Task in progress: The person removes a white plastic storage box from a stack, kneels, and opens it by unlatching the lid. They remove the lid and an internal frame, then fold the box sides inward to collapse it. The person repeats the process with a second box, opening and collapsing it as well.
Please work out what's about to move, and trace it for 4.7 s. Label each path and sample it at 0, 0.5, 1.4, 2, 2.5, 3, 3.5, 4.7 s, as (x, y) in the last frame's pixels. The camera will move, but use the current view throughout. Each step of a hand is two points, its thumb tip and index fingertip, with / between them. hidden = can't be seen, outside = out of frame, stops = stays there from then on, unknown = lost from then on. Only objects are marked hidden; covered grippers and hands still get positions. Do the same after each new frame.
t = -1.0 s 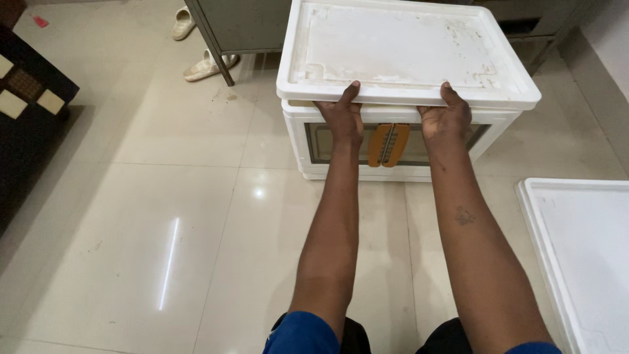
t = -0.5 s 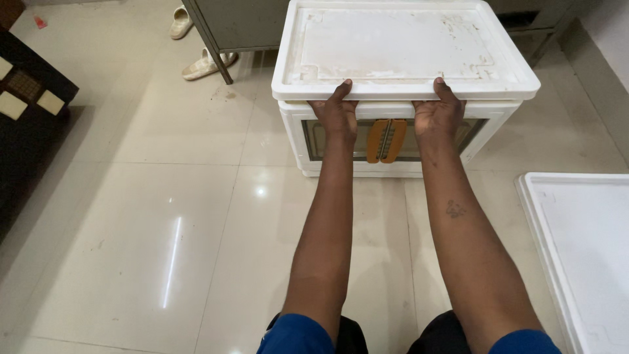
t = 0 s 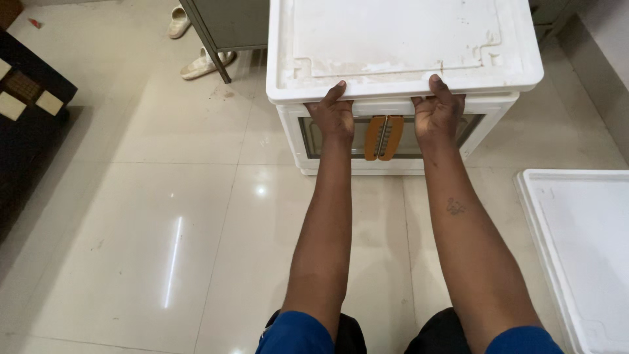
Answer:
white plastic lid with brown stains: (401, 29) (402, 26) (528, 120) (605, 204) (566, 207) (523, 217) (514, 221) (550, 237)
left hand: (346, 86)/(308, 79) (346, 87)/(313, 77) (450, 123)/(438, 106) (504, 191)/(496, 180) (472, 204)/(467, 198) (471, 220)/(457, 199) (469, 226)/(454, 204) (473, 201)/(480, 201)
right hand: (433, 79)/(445, 67) (435, 79)/(450, 67) (557, 173)/(563, 165) (580, 255)/(596, 252) (524, 250)/(537, 248) (491, 247)/(496, 245) (487, 247)/(489, 243) (508, 237)/(490, 229)

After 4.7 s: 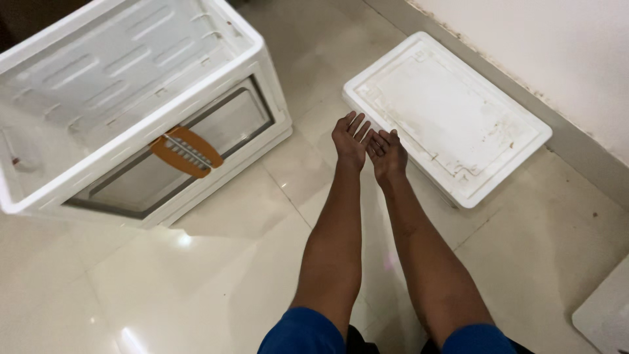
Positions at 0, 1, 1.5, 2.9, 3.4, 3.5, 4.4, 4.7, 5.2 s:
white rectangular plastic rim frame: (116, 87) (116, 87) (107, 42) (108, 36) (105, 34) (102, 33) (105, 33) (105, 32) (104, 27)
left hand: (345, 118)/(355, 113) (115, 109)/(128, 95) (123, 94)/(110, 89) (136, 96)/(128, 84) (130, 96)/(122, 82) (125, 94)/(120, 80) (111, 76)/(94, 109) (106, 81)/(92, 98) (89, 88)/(71, 107)
right hand: (396, 132)/(380, 133) (183, 60)/(184, 68) (168, 83)/(162, 65) (164, 76)/(159, 68) (158, 75)/(153, 67) (158, 74)/(151, 65) (144, 62)/(144, 52) (145, 63)/(156, 47) (204, 24)/(233, 14)

